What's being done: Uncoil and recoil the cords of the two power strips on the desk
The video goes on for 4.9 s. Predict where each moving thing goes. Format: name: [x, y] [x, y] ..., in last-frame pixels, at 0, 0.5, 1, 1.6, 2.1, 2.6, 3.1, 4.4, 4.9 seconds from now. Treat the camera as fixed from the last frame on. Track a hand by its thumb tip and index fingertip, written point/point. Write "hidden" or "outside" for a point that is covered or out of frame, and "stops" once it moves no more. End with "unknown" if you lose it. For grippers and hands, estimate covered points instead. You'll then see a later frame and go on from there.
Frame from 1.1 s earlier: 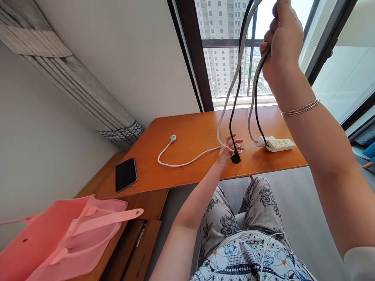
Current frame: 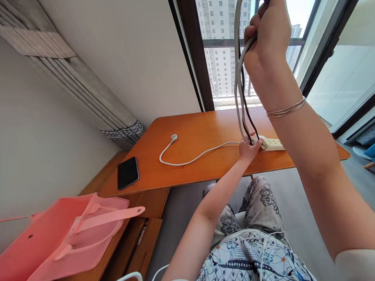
two power strips with black and white cords: [267, 143] [249, 148] [235, 154] [229, 153] [224, 146] [229, 143] [229, 144] [240, 148] [243, 154]
left hand: [261, 139]/[259, 136] [242, 137]/[241, 141] [224, 130]/[229, 139] [211, 121]/[215, 130] [199, 120]/[204, 126] [211, 116]/[215, 125] [211, 117]/[213, 124] [233, 128]/[230, 131] [216, 123]/[238, 141]
right hand: outside [311, 27]/[306, 35] unknown

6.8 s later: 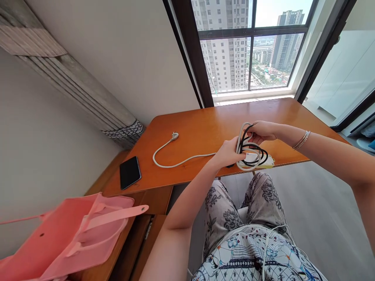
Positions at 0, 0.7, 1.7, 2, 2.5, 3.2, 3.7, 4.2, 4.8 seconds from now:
two power strips with black and white cords: [252, 154] [252, 154] [249, 153] [247, 152] [244, 151] [245, 149] [246, 147] [244, 150] [247, 153]
left hand: [245, 155]/[245, 146] [242, 151]/[243, 140] [241, 144]/[242, 142] [241, 142]/[240, 143] [238, 143]/[239, 144] [240, 139]/[240, 142] [241, 137]/[242, 135] [238, 136]/[240, 143] [243, 135]/[246, 130]
right hand: [244, 132]/[248, 135] [243, 138]/[245, 144] [253, 142]/[252, 143] [248, 142]/[247, 144] [247, 137]/[249, 136] [247, 139]/[248, 133] [246, 137]/[249, 133] [245, 139]/[240, 137] [248, 141]/[243, 143]

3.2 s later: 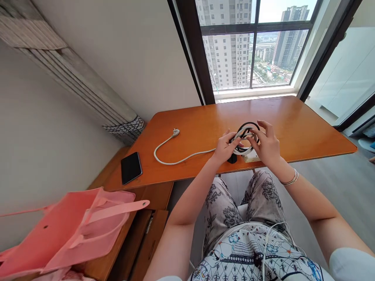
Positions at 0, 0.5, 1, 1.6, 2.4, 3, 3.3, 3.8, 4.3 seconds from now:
two power strips with black and white cords: [246, 147] [247, 145] [246, 148] [248, 151] [254, 148] [254, 151] [256, 156] [244, 153] [258, 117]
left hand: [242, 137]/[242, 140] [243, 134]/[244, 133] [240, 134]/[241, 141] [245, 133]/[248, 128] [254, 146]/[248, 123] [259, 152]/[253, 128] [260, 154]/[257, 141] [253, 139]/[244, 117] [232, 148]/[231, 142]
right hand: [248, 137]/[249, 132] [247, 135]/[250, 131] [247, 137]/[242, 135] [249, 139]/[244, 141] [248, 132]/[250, 129] [246, 134]/[252, 132] [238, 129]/[245, 130] [237, 125]/[240, 131] [271, 62]/[284, 82]

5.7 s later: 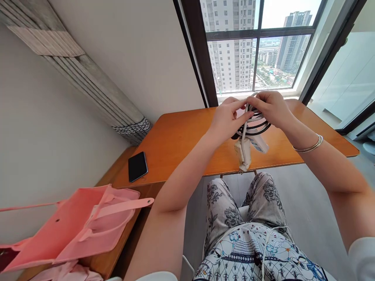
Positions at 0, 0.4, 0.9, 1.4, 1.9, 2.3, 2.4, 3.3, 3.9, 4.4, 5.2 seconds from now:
two power strips with black and white cords: [248, 138] [246, 141] [244, 142] [243, 143] [243, 144] [246, 148] [248, 150] [249, 151] [246, 150] [244, 152] [250, 155]
left hand: [251, 112]/[252, 105] [246, 116]/[247, 115] [248, 115]/[244, 115] [243, 115]/[243, 116] [242, 116]/[241, 119] [252, 121]/[249, 122] [254, 123]/[250, 123] [250, 121]/[247, 125] [259, 125]/[247, 122] [255, 122]/[246, 116] [247, 119]/[238, 118]
right hand: [243, 98]/[255, 108] [242, 118]/[247, 114] [248, 111]/[249, 103] [243, 117]/[250, 111] [263, 114]/[258, 114] [263, 108]/[260, 112] [265, 105]/[261, 112] [267, 109]/[261, 113] [255, 130]/[254, 128] [251, 132]/[253, 115] [246, 122]/[247, 129]

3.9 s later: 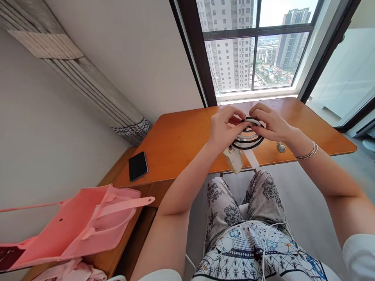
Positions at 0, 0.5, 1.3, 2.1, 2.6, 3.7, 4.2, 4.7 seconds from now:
two power strips with black and white cords: [243, 148] [240, 149] [246, 152] [244, 149] [233, 144] [225, 140] [219, 140] [195, 138]
left hand: [254, 123]/[243, 120] [251, 120]/[242, 114] [243, 117]/[235, 116] [248, 114]/[248, 115] [232, 108]/[233, 109] [226, 138]/[213, 118] [228, 145]/[212, 125] unknown
right hand: [251, 127]/[250, 125] [247, 129]/[249, 113] [243, 120]/[244, 127] [243, 125]/[252, 128] [249, 105]/[253, 99] [220, 137]/[222, 128] [215, 137]/[215, 126] [231, 144]/[230, 137]

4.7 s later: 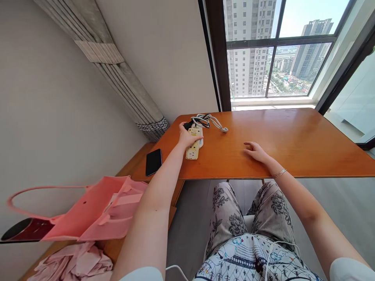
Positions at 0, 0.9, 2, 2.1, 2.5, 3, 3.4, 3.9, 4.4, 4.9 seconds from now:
two power strips with black and white cords: [210, 142] [179, 136] [177, 141] stops
right hand: [243, 150]/[242, 144] [243, 154]/[241, 151] [246, 151]/[243, 149] [247, 150]/[244, 149] [246, 149]/[244, 149] [245, 151]/[243, 151] stops

